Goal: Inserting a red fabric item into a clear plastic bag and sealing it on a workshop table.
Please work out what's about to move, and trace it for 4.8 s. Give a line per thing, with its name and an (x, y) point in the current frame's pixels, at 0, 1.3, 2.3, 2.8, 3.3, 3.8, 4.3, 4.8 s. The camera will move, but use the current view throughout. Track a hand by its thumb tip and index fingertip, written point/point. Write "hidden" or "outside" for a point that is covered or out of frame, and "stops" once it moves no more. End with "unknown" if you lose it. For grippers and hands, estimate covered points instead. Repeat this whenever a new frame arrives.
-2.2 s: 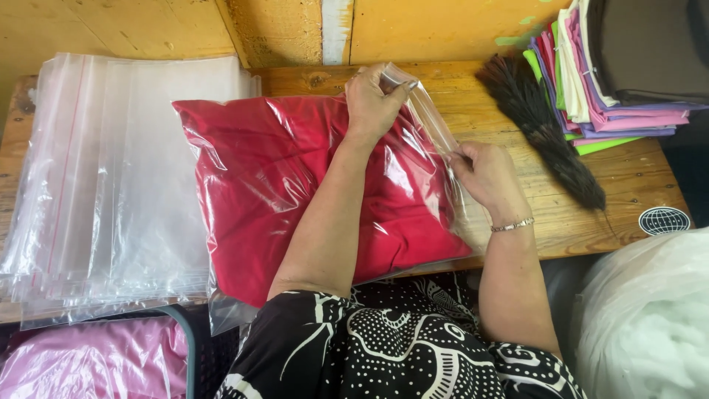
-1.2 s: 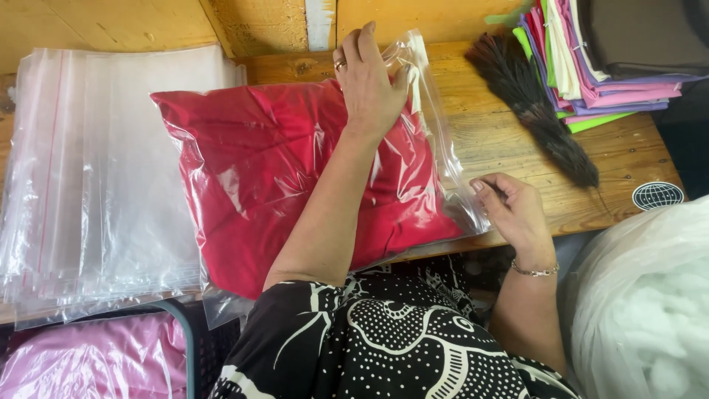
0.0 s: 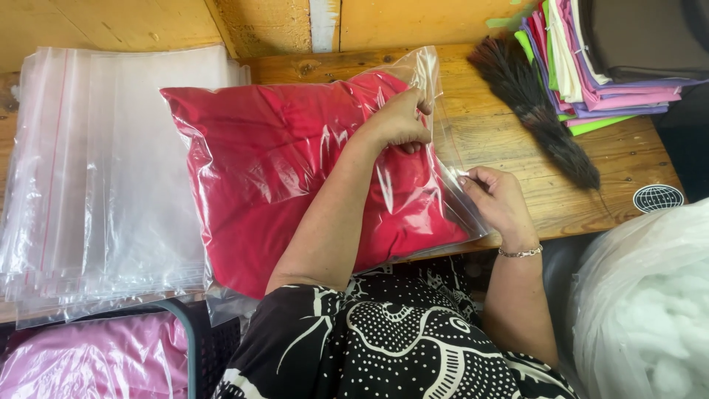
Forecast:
left hand: (428, 140)/(427, 115) (442, 126)/(432, 106) (446, 143)/(432, 100) stops
right hand: (462, 181)/(458, 182) (477, 213)/(474, 229) (480, 230)/(488, 221) (482, 227)/(482, 215) (478, 228)/(481, 234) (477, 213)/(475, 222) (470, 210)/(471, 221) (469, 196)/(465, 210)

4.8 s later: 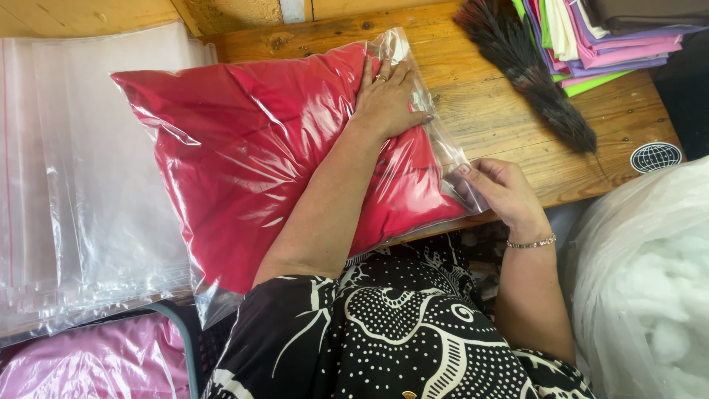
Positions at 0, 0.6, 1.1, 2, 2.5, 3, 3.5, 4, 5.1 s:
left hand: (434, 116)/(415, 68) (434, 115)/(415, 69) (435, 114)/(415, 69) (442, 137)/(413, 68) (445, 132)/(411, 65) (446, 131)/(410, 62) (446, 131)/(410, 63) (440, 124)/(414, 66) (397, 52)/(391, 41)
right hand: (461, 170)/(458, 184) (454, 163)/(462, 181) (448, 155)/(464, 173) (459, 178)/(481, 196) (461, 186)/(481, 202) (483, 177)/(483, 154) (441, 167)/(442, 147) (459, 204)/(456, 183) (413, 90)/(417, 93)

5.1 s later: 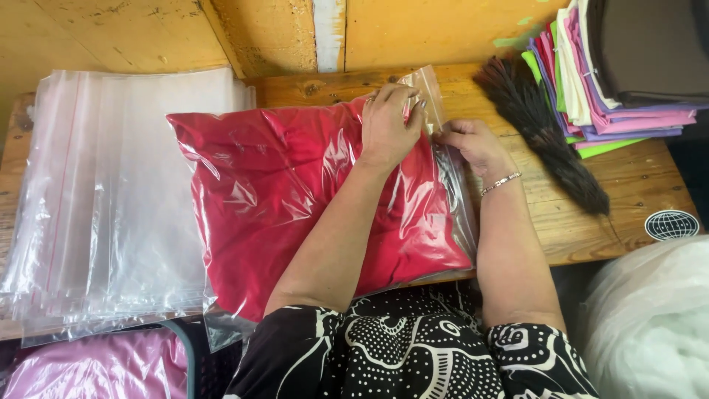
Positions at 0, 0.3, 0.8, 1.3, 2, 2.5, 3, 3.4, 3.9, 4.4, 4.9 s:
red fabric item in clear plastic bag: (326, 201) (325, 201) (327, 201) (327, 200) (325, 200) (325, 201) (325, 200) (321, 198) (308, 200) (302, 200) (293, 202)
left hand: (421, 105)/(416, 95) (424, 109)/(418, 98) (430, 116)/(423, 105) (429, 118)/(424, 107) (424, 107)/(422, 89) (416, 122)/(405, 118) (421, 111)/(407, 120) (385, 75)/(375, 98) (344, 65)/(334, 93) (319, 59)/(319, 87) (292, 54)/(292, 93)
right hand: (433, 138)/(437, 142) (438, 131)/(441, 137) (440, 121)/(439, 125) (437, 111)/(434, 116) (435, 105)/(432, 109) (421, 130)/(423, 128) (422, 129)/(427, 136) (422, 150)/(428, 164) (426, 163)/(439, 177) (440, 170)/(451, 184) (450, 185)/(447, 198)

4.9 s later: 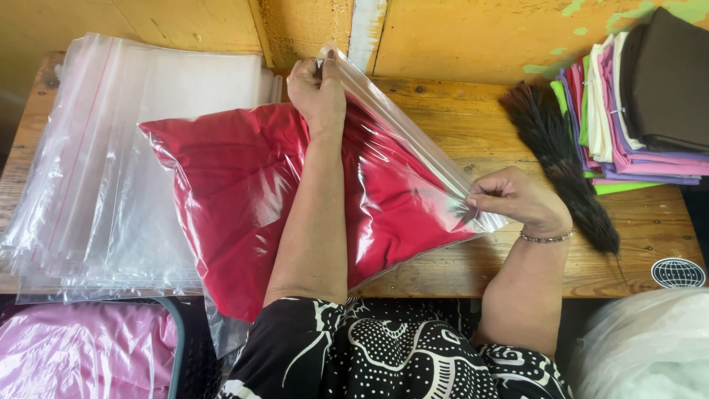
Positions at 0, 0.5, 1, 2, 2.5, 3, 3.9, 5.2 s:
red fabric item in clear plastic bag: (308, 197) (300, 198) (309, 193) (314, 192) (309, 192) (311, 193) (322, 190) (381, 196)
left hand: (329, 51)/(323, 89) (315, 53)/(318, 86) (379, 60)/(384, 74) (405, 69)/(395, 80) (382, 57)/(368, 77) (373, 57)/(366, 76) (567, 131)/(563, 132) (425, 220)/(414, 175)
right hand: (467, 202)/(461, 214) (477, 206)/(486, 223) (499, 154)/(497, 165) (447, 169)/(452, 173) (468, 230)/(475, 243) (490, 253)/(494, 271) (453, 186)/(458, 185) (562, 197)/(582, 192)

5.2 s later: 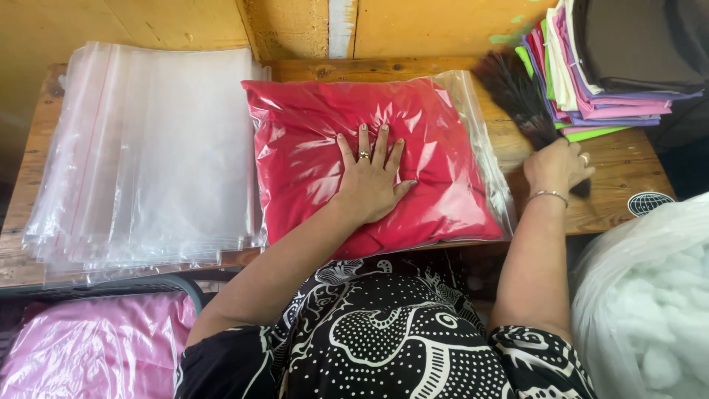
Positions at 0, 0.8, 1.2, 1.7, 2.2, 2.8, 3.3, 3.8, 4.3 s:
red fabric item in clear plastic bag: (371, 164) (373, 165) (386, 158) (380, 161) (387, 161) (389, 163) (399, 159) (393, 167) (400, 151)
dark feather duster: (532, 116) (426, 119) (379, 105) (473, 122) (471, 122) (464, 124) (361, 143) (528, 98) (507, 71)
left hand: (414, 180)/(399, 142) (394, 213)/(373, 167) (377, 225)/(341, 144) (378, 215)/(354, 144) (387, 201)/(367, 144) (386, 198)/(365, 147) (386, 197)/(355, 147) (322, 153)/(276, 121) (328, 144)/(322, 137)
right hand: (539, 155)/(557, 148) (461, 170)/(457, 156) (401, 178)/(408, 167) (471, 166)/(481, 166) (480, 170)/(489, 163) (472, 180)/(481, 167) (407, 203)/(398, 180) (517, 155)/(523, 163) (504, 128)/(508, 122)

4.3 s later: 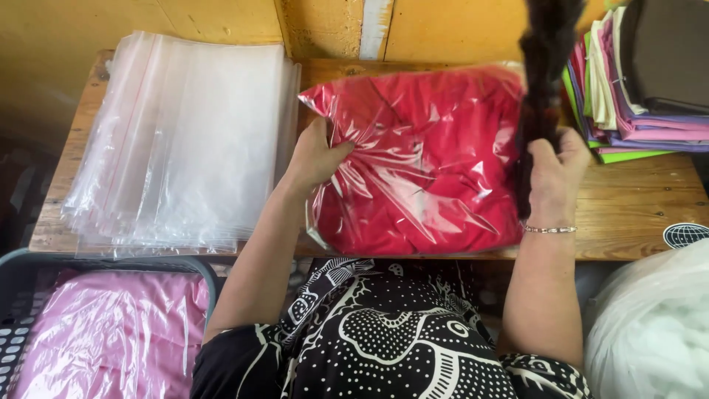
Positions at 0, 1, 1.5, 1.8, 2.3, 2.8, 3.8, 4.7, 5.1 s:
red fabric item in clear plastic bag: (421, 157) (437, 131) (434, 141) (418, 155) (420, 160) (443, 163) (442, 158) (443, 157) (432, 161)
dark feather duster: (543, 83) (471, 99) (525, 115) (520, 91) (471, 113) (431, 108) (473, 87) (388, 173) (553, 137)
left hand: (349, 144)/(344, 136) (421, 161)/(412, 126) (416, 177)/(409, 144) (408, 198)/(384, 182) (401, 146)/(375, 115) (415, 149)/(402, 120) (421, 163)/(406, 119) (414, 198)/(385, 125) (424, 187)/(401, 128)
right hand: (533, 142)/(538, 136) (484, 162)/(494, 147) (542, 157)/(543, 141) (527, 148)/(539, 136) (500, 158)/(495, 147) (464, 156)/(466, 144) (487, 156)/(491, 136) (421, 208)/(412, 192) (554, 184)/(557, 175)

